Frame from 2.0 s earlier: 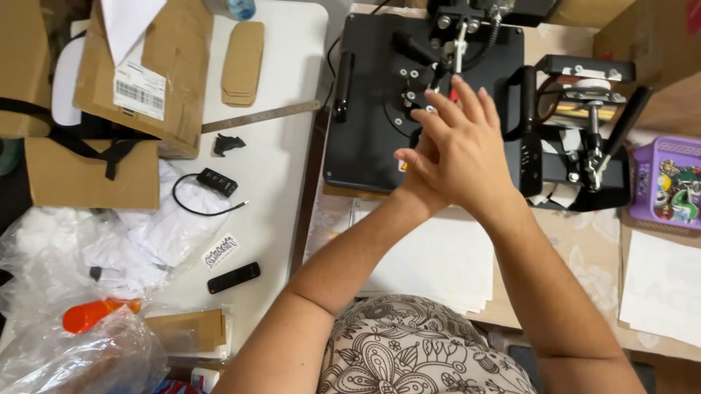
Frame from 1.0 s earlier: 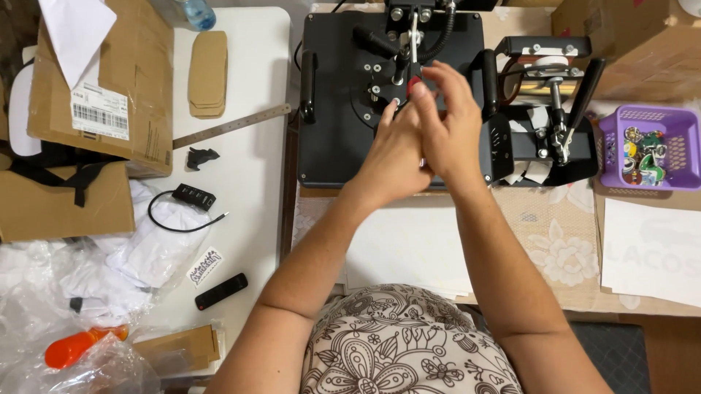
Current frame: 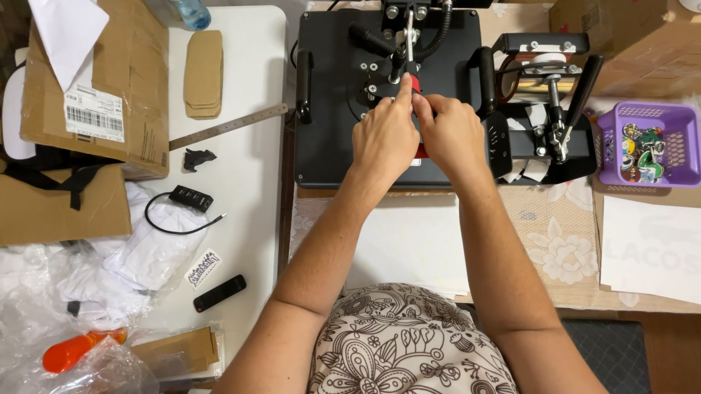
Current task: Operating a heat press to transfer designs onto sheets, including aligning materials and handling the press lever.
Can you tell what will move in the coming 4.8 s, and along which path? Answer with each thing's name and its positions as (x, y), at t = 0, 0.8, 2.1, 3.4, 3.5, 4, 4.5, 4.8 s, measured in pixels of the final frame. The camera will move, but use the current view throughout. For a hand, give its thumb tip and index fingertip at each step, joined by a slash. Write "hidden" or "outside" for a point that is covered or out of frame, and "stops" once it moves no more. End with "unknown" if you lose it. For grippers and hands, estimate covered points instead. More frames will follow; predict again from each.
left hand: (406, 111)/(406, 80) (410, 103)/(400, 112) (407, 105)/(396, 122) (411, 95)/(402, 105) (409, 94)/(401, 104) (409, 89)/(406, 101) (407, 92)/(401, 106) (407, 91)/(400, 108)
right hand: (419, 97)/(417, 106) (418, 88)/(424, 113) (413, 89)/(421, 121) (413, 88)/(421, 114) stops

